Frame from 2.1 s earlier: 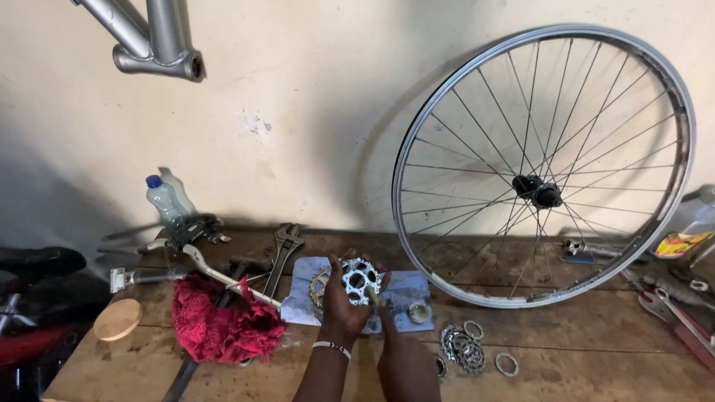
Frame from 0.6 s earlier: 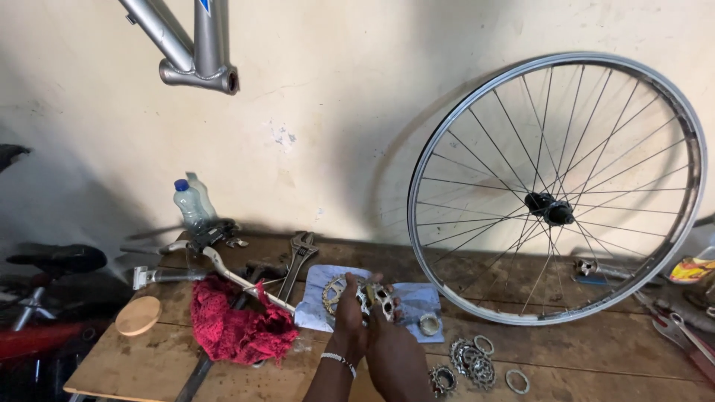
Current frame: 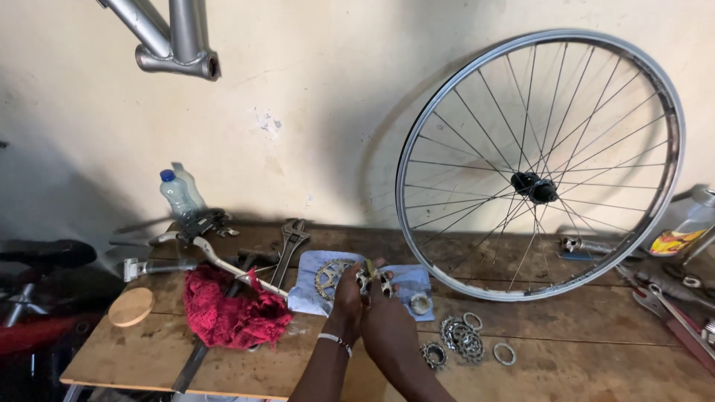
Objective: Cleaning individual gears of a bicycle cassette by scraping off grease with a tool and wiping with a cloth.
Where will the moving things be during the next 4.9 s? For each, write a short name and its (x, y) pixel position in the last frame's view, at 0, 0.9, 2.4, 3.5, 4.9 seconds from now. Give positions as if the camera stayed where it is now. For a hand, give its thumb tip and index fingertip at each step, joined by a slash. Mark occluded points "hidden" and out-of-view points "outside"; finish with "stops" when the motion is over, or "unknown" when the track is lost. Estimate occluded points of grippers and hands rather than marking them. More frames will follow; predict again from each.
small yellowish cleaning brush: (371, 271) (374, 272) (386, 284) (384, 273) (371, 265)
left hand: (361, 262)/(384, 259) (362, 264)/(384, 264) (364, 259)/(362, 259) (374, 264)/(366, 266) (377, 289)/(375, 281)
right hand: (370, 307)/(370, 289) (375, 311)/(378, 278) (389, 310)/(388, 287) (388, 313)/(390, 276) (394, 309)/(378, 269)

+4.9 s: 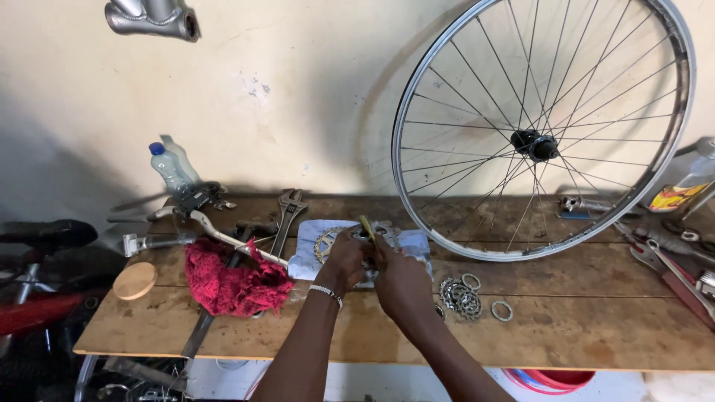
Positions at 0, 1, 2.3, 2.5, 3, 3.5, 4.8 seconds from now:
silver cassette sprocket: (373, 242) (364, 234) (358, 235) (362, 236) (363, 236) (365, 241) (359, 234)
small yellowish cleaning brush: (368, 230) (386, 240) (367, 266) (384, 237) (388, 238) (392, 242) (368, 259)
left hand: (375, 254)/(373, 246) (386, 218)/(356, 227) (363, 227)/(362, 228) (376, 220)/(360, 227) (364, 222)/(337, 235) (370, 232)/(359, 230) (308, 214)/(366, 211)
right hand: (391, 272)/(375, 234) (390, 259)/(388, 277) (376, 290)/(374, 307) (386, 284)/(382, 300) (388, 258)/(394, 271) (393, 256)/(390, 282) (383, 268)/(391, 282)

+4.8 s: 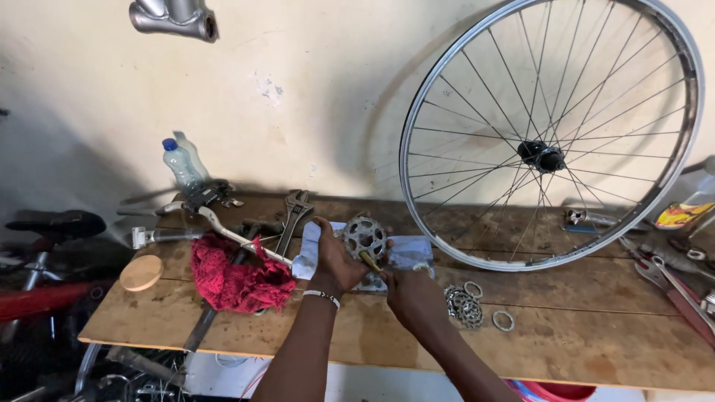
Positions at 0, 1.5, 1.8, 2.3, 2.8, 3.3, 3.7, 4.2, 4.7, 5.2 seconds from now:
silver cassette sprocket: (364, 239) (372, 256) (373, 261) (362, 254) (364, 253) (369, 256) (366, 255) (367, 260) (363, 241) (374, 257)
small yellowish cleaning brush: (372, 265) (390, 257) (391, 254) (381, 266) (388, 261) (394, 254) (389, 258) (390, 259) (378, 267) (395, 253)
left hand: (315, 217)/(372, 217) (367, 239)/(389, 241) (373, 243)/(387, 247) (357, 239)/(367, 239) (357, 238)/(366, 246) (359, 241)/(349, 246) (359, 240)/(359, 239) (380, 249)/(350, 241) (357, 231)/(344, 230) (372, 251)/(347, 255)
right hand: (386, 274)/(394, 288) (395, 267)/(394, 295) (397, 270)/(394, 294) (389, 284)/(388, 305) (393, 281)/(390, 301) (396, 264)/(394, 287) (393, 272)/(391, 298) (393, 273)/(394, 297) (382, 281)/(381, 315) (398, 264)/(390, 293)

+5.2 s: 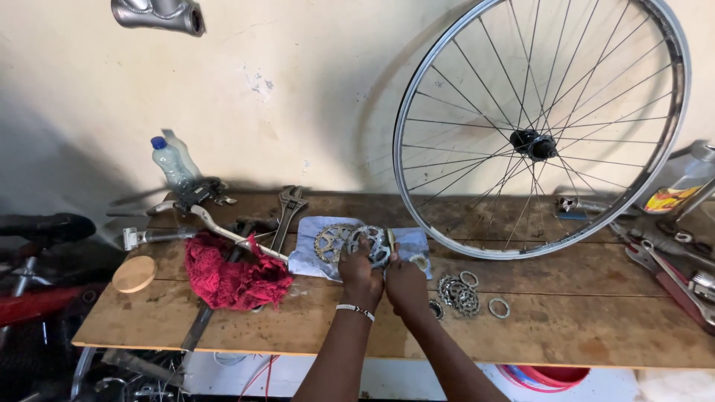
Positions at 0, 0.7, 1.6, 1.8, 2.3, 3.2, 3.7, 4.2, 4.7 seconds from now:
small yellowish cleaning brush: (391, 242) (387, 249) (376, 253) (395, 243) (378, 262) (390, 257) (393, 249) (393, 257) (398, 262)
left hand: (368, 241)/(343, 246) (360, 230)/(352, 230) (363, 213)/(347, 228) (365, 224)/(347, 237) (362, 234)/(348, 233) (359, 235)/(366, 237) (370, 225)/(354, 241) (365, 244)/(371, 247) (364, 243)/(368, 250)
right hand: (394, 253)/(387, 282) (393, 261)/(394, 290) (380, 266)/(383, 296) (405, 251)/(403, 276) (384, 276)/(382, 298) (394, 268)/(388, 300) (395, 260)/(388, 289) (398, 269)/(388, 294) (403, 269)/(409, 295)

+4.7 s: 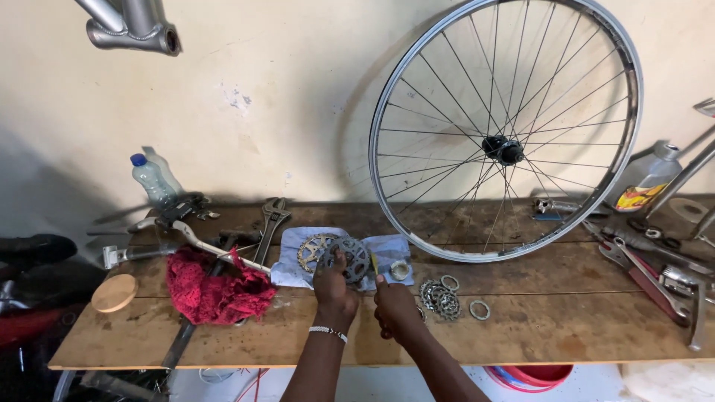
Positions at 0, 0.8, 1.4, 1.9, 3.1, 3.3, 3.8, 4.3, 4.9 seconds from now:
silver cassette sprocket: (345, 261) (348, 260) (350, 257) (355, 259) (354, 260) (361, 256) (358, 251) (362, 248) (364, 249)
small yellowish cleaning brush: (375, 267) (371, 248) (364, 238) (403, 274) (407, 260) (384, 257) (375, 246) (371, 238) (379, 239)
left hand: (343, 250)/(348, 257) (353, 249)/(351, 245) (356, 245)/(358, 242) (363, 254)/(341, 246) (356, 235)/(346, 233) (359, 242)/(361, 240) (357, 240)/(353, 230) (373, 250)/(370, 242) (371, 260)/(374, 241)
right hand: (381, 274)/(387, 299) (375, 257)/(380, 279) (370, 245)/(372, 272) (413, 290)/(415, 297) (418, 270)/(416, 288) (395, 269)/(395, 289) (383, 263)/(385, 276) (379, 249)/(382, 266) (379, 253)/(376, 270)

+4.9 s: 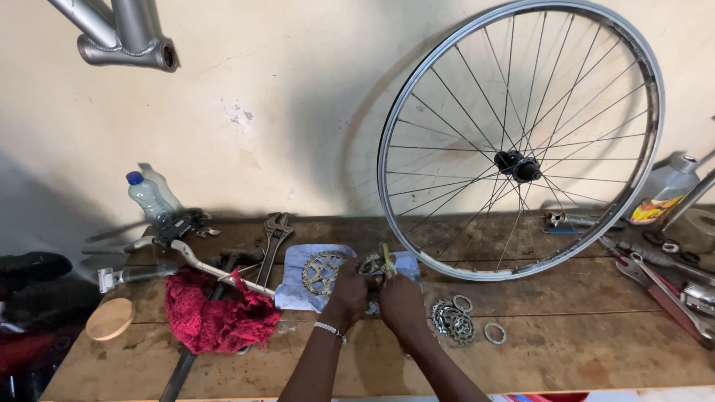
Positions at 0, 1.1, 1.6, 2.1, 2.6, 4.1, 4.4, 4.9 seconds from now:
silver cassette sprocket: (373, 271) (363, 280) (347, 266) (351, 264) (359, 272) (361, 274) (360, 274) (360, 281)
small yellowish cleaning brush: (388, 260) (381, 267) (378, 273) (379, 270) (381, 272) (374, 266) (375, 268) (371, 277)
left hand: (381, 283)/(384, 263) (376, 266)/(360, 252) (354, 253)/(334, 266) (364, 257)/(362, 259) (368, 266)/(366, 267) (371, 282)/(360, 257) (368, 284)/(353, 260) (370, 294)/(355, 271)
right hand: (389, 276)/(385, 293) (390, 280)/(389, 301) (386, 284)/(384, 310) (383, 288)/(382, 309) (384, 286)/(380, 308) (376, 282)/(375, 304) (361, 299)/(360, 330) (366, 300)/(374, 317)

